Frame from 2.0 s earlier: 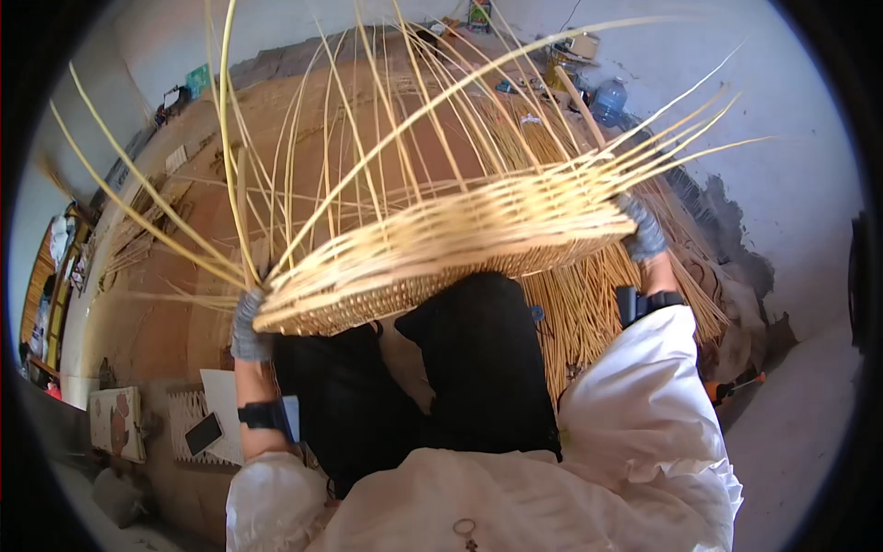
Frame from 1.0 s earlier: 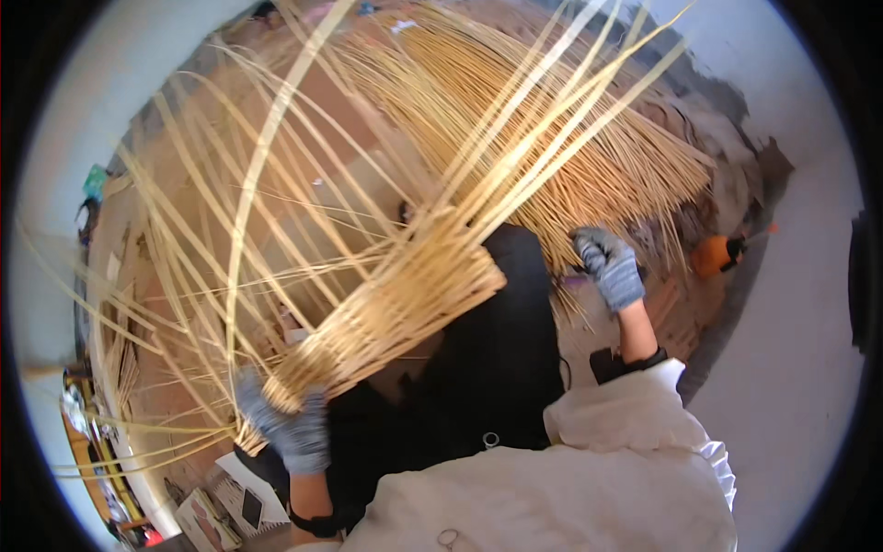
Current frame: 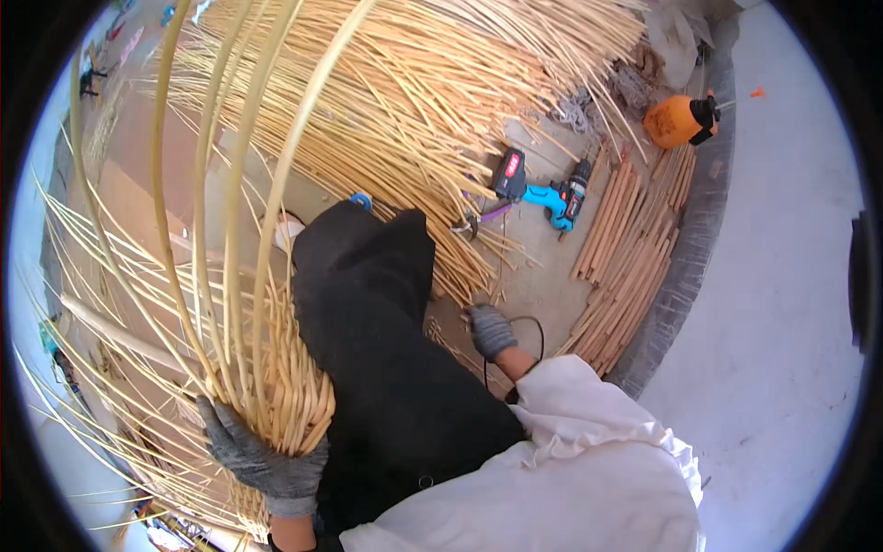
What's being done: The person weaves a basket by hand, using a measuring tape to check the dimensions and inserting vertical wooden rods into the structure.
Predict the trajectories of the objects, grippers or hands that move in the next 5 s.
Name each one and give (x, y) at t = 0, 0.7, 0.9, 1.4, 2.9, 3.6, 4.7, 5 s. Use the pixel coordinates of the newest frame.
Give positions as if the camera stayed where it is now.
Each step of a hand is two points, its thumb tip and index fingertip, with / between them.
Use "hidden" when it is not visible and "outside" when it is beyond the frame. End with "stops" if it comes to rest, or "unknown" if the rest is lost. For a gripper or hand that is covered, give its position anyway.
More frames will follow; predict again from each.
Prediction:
partly woven wicker basket: (269, 400) (308, 422) (310, 428) (292, 398) stops
blue tape measure: (362, 203) (386, 264) (392, 279) (426, 356) (221, 127) (274, 48) (242, 47) (364, 38)
left hand: (305, 418)/(215, 399) (346, 398)/(282, 358) (340, 385)/(273, 341) (331, 519)/(308, 501) (178, 480)/(164, 476) (181, 481)/(167, 475) (179, 478)/(167, 473) (194, 516)/(193, 511)
right hand: (473, 319)/(470, 312) (458, 190)/(463, 189) (491, 178)/(490, 180) (323, 472)/(330, 450) (93, 357)/(98, 327) (99, 206)/(122, 150) (73, 222)/(75, 197) (117, 368)/(57, 344)

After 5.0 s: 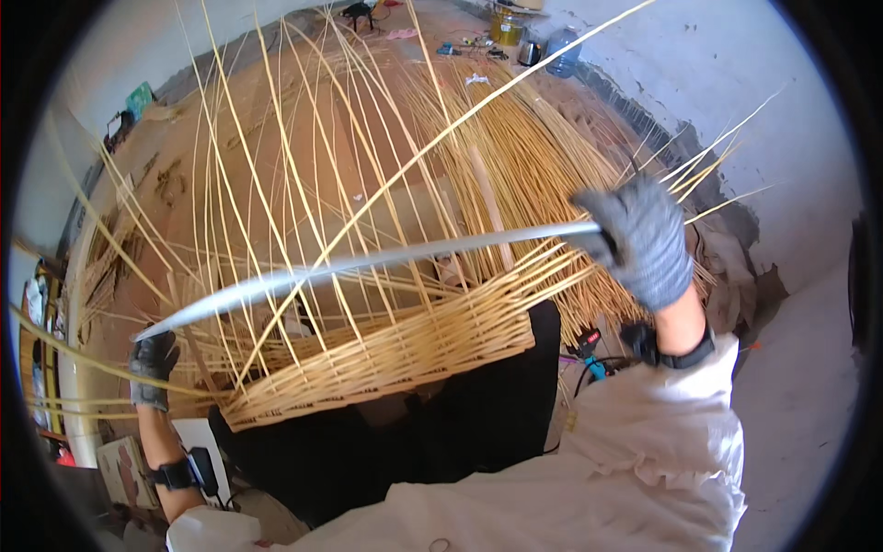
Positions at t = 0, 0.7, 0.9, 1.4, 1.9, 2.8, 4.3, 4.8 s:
partly woven wicker basket: (379, 352) (373, 358) (370, 363) (374, 363) (437, 168) (399, 323) (387, 328) (399, 312)
left hand: (167, 343)/(168, 339) (492, 348)/(496, 288) (498, 363)/(504, 307) (584, 309)/(567, 313) outside/(523, 26) (248, 306)/(263, 314) (275, 362)/(268, 332) (320, 341)/(300, 330)
right hand: (580, 243)/(587, 211) (516, 269)/(520, 265) (528, 306)/(530, 297) (539, 367)/(551, 334) (634, 231)/(676, 125) (418, 327)/(446, 298) (381, 298)/(376, 290) (302, 267)/(292, 227)

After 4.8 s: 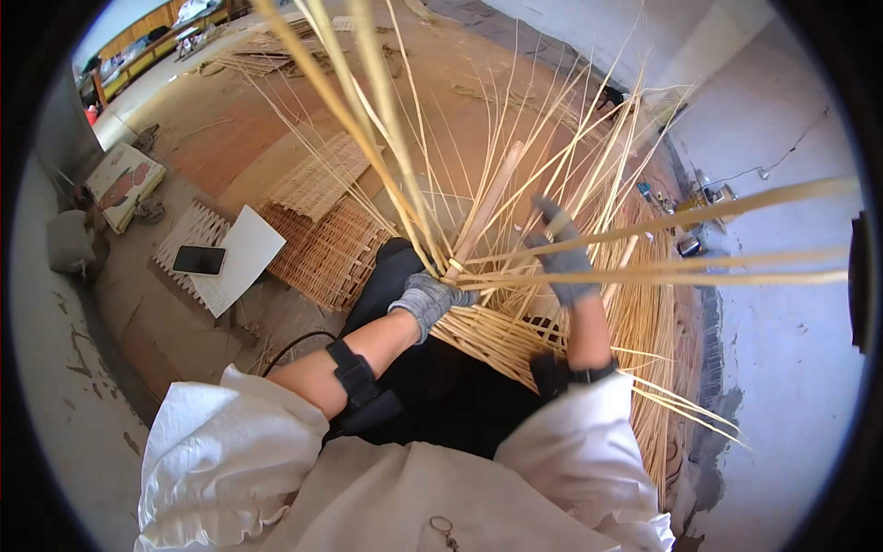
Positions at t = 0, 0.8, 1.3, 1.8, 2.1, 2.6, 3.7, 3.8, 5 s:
partly woven wicker basket: (497, 331) (490, 334) (482, 337) (516, 339) (513, 343) (478, 329) (496, 342) (485, 343) (489, 337)
left hand: (476, 299)/(454, 276) (467, 273)/(458, 256) (507, 310)/(479, 307) (525, 379)/(553, 311) (494, 383)/(514, 335) (412, 294)/(417, 272) (499, 301)/(469, 307) (502, 302)/(468, 305) (538, 384)/(546, 336)
right hand: (529, 250)/(541, 221) (560, 309)/(558, 309) (584, 256)/(593, 247) (596, 375)/(597, 366) (548, 347)/(571, 328) (405, 276)/(409, 270) (573, 329)/(572, 322) (564, 332)/(564, 326) (619, 382)/(613, 377)

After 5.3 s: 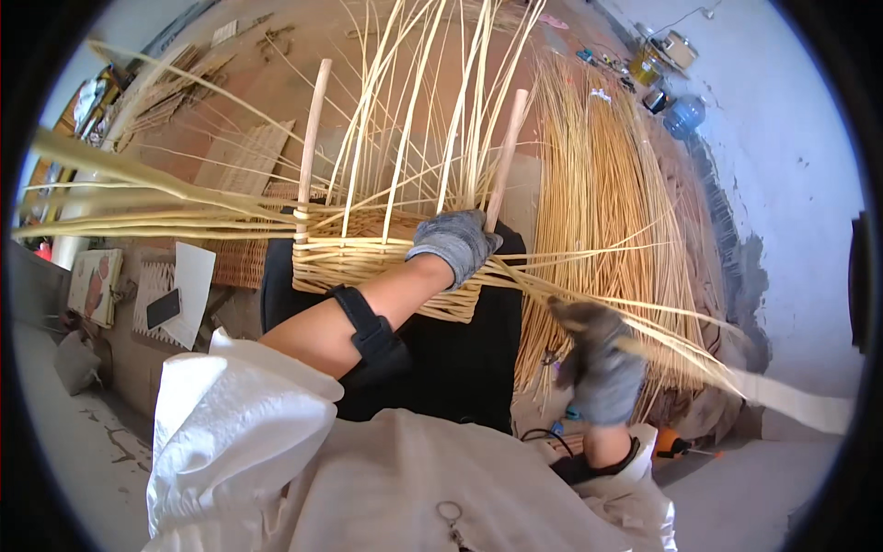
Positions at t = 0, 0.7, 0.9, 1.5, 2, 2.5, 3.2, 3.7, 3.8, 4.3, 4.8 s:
partly woven wicker basket: (389, 269) (393, 260) (393, 264) (419, 257) (430, 258) (438, 258) (402, 256) (402, 256) (402, 256) (397, 260) (404, 261)
blue tape measure: hidden hidden hidden hidden (549, 433) (526, 414) (471, 367) (528, 155) (479, 117) (582, 133) (558, 221)
left hand: (498, 243)/(473, 238) (398, 212)/(397, 223) (421, 169)/(419, 134) (464, 317)/(495, 234) (422, 306)/(469, 235) (449, 337)/(464, 249) (477, 356)/(471, 339) (270, 148)/(261, 129) (314, 102)/(288, 89) (332, 106)/(329, 83) (272, 97)/(291, 91)
right hand: (599, 306)/(583, 295) (475, 260)/(483, 252) (459, 263)/(475, 246) (524, 250)/(521, 234) (511, 436)/(516, 441) (514, 430)/(521, 432) (463, 373)/(480, 323) (523, 137)/(531, 148) (468, 92)/(488, 104) (576, 121)/(587, 126) (551, 214)/(562, 225)

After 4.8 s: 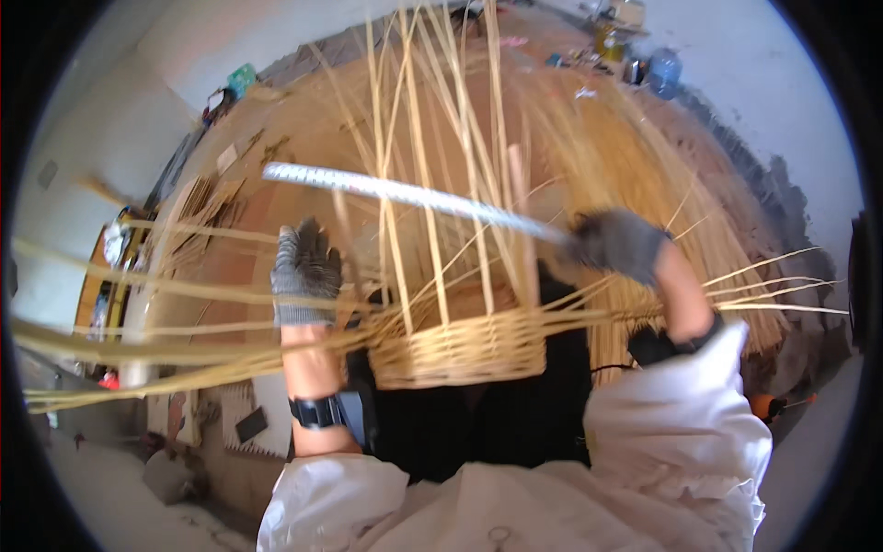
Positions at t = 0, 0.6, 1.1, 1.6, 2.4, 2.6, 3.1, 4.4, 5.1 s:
partly woven wicker basket: (458, 342) (461, 346) (439, 345) (462, 336) (461, 339) (459, 342) (456, 345) (518, 328) (441, 349)
left hand: (294, 237)/(308, 224) (416, 352)/(389, 336) (401, 262)/(406, 243) (427, 332)/(408, 302) (410, 384)/(372, 355) (426, 305)/(407, 294) (491, 365)/(471, 310) (391, 349)/(376, 333) (403, 346)/(393, 321)
right hand: (571, 255)/(587, 258) (487, 380)/(487, 365) (360, 358)/(366, 357) (485, 252)/(483, 262) (520, 257)/(524, 271) (516, 257)/(520, 264) (534, 261)/(542, 254) (386, 246)/(394, 250) (495, 272)/(495, 287)

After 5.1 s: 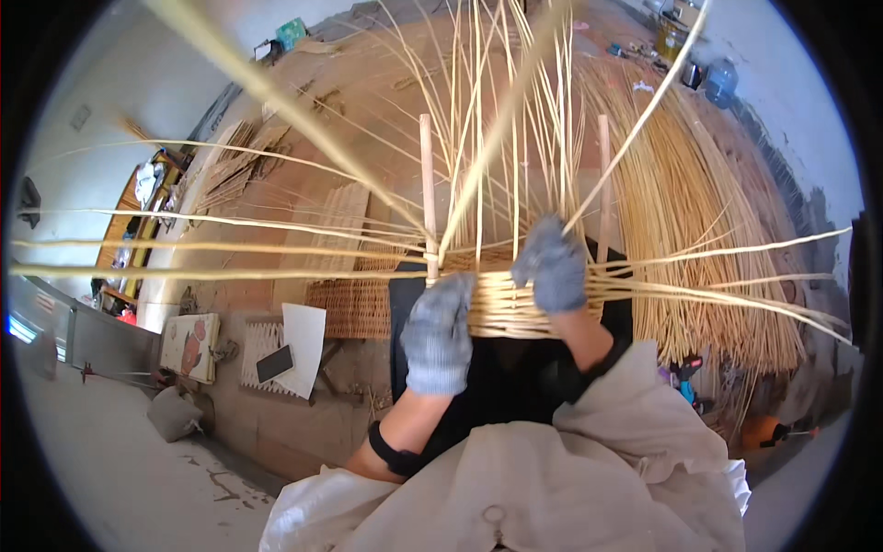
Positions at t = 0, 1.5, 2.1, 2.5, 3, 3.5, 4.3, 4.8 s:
partly woven wicker basket: (504, 297) (511, 298) (531, 297) (509, 296) (515, 297) (520, 299) (528, 299) (508, 302)
left hand: (468, 287)/(461, 261) (574, 245)/(549, 251) (462, 297)/(443, 286) (443, 274)/(441, 254) (483, 271)/(469, 258) (490, 272)/(469, 239) (548, 267)/(516, 248) (474, 287)/(451, 260)
right hand: (564, 230)/(562, 244) (583, 166)/(581, 125) (448, 304)/(455, 284) (434, 276)/(440, 264) (483, 153)/(496, 123) (595, 220)/(594, 234) (634, 200)/(641, 185) (464, 262)/(468, 254)

